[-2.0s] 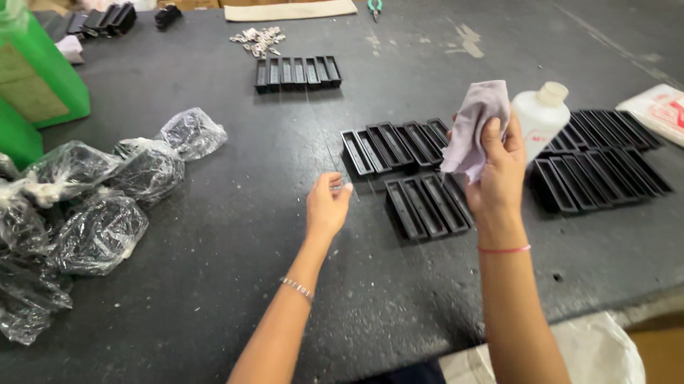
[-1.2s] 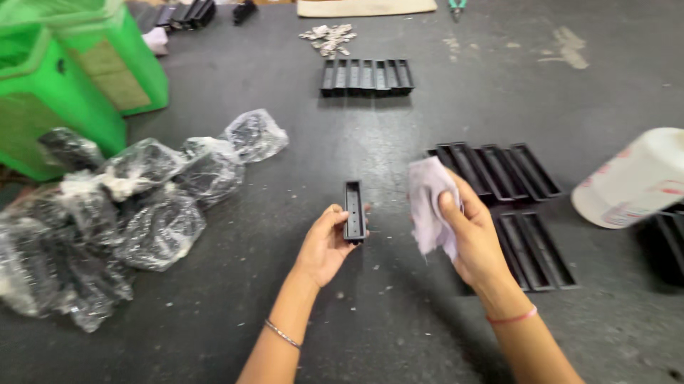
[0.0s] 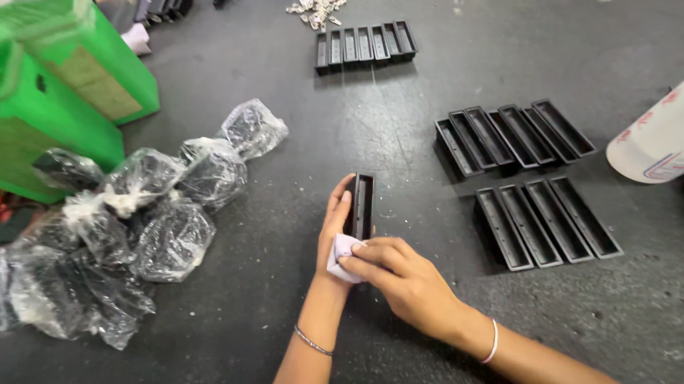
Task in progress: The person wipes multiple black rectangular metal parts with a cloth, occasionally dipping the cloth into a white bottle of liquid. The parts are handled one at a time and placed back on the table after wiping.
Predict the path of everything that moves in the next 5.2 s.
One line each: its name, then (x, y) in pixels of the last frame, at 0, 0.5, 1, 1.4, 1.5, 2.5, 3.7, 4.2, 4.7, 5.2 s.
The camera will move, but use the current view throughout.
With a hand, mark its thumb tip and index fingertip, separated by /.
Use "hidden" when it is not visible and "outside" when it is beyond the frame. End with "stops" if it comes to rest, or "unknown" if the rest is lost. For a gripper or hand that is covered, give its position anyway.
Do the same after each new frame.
light purple cloth: (345, 258) (375, 223) (347, 264) (399, 195) (373, 225) (348, 316) (399, 234) (397, 236) (350, 258) (398, 206)
black rectangular metal part: (362, 211) (386, 230) (342, 212) (381, 242) (368, 231) (332, 214) (311, 216) (323, 219) (348, 216) (395, 255)
left hand: (348, 196)/(357, 177) (372, 210)/(377, 187) (320, 193)/(332, 177) (367, 204)/(378, 189) (352, 200)/(365, 187) (311, 190)/(321, 172) (284, 196)/(318, 184) (295, 193)/(327, 182) (321, 193)/(341, 187) (370, 213)/(387, 203)
right hand: (380, 277)/(349, 261) (405, 241)/(378, 222) (381, 284)/(352, 267) (422, 221)/(410, 200) (401, 246)/(379, 231) (394, 319)/(349, 318) (400, 230)/(392, 207) (399, 229)/(389, 210) (384, 274)/(362, 260) (414, 236)/(406, 211)

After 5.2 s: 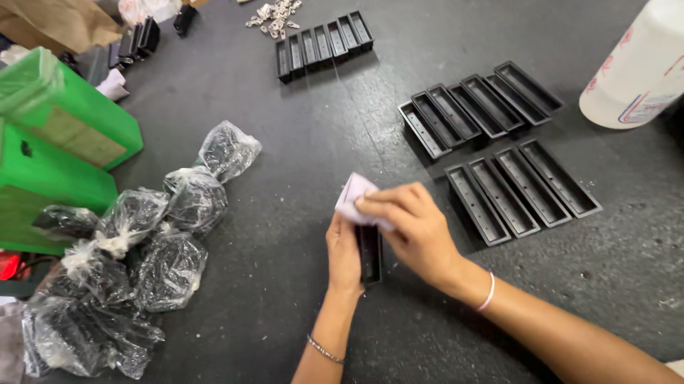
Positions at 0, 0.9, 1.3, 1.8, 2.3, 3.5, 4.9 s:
light purple cloth: (358, 199) (340, 306) (378, 218) (356, 265) (360, 279) (404, 316) outside
black rectangular metal part: (370, 245) (304, 238) (314, 242) (296, 246) (306, 250) (359, 288) outside
left hand: (344, 209)/(360, 196) (272, 215)/(298, 216) (277, 222)/(306, 220) (251, 246)/(279, 229) (259, 245)/(290, 234) (348, 262)/(371, 256) (371, 261)/(376, 247)
right hand: (381, 225)/(364, 203) (378, 296)/(343, 308) (374, 213)/(366, 197) (349, 258)/(349, 245) (345, 276)/(353, 256) (416, 323)/(392, 297) outside

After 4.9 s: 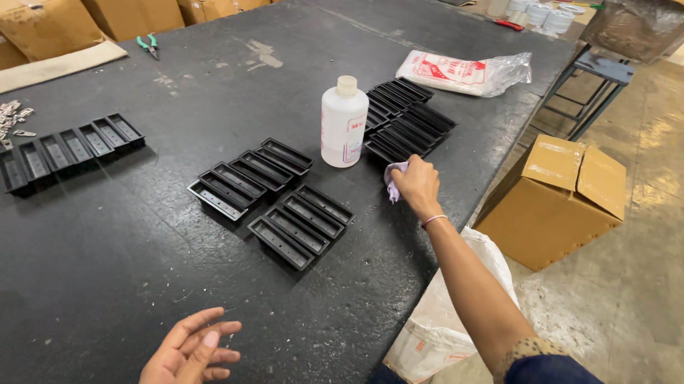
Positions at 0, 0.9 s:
right hand: (397, 170)/(408, 167) (401, 157)/(413, 147)

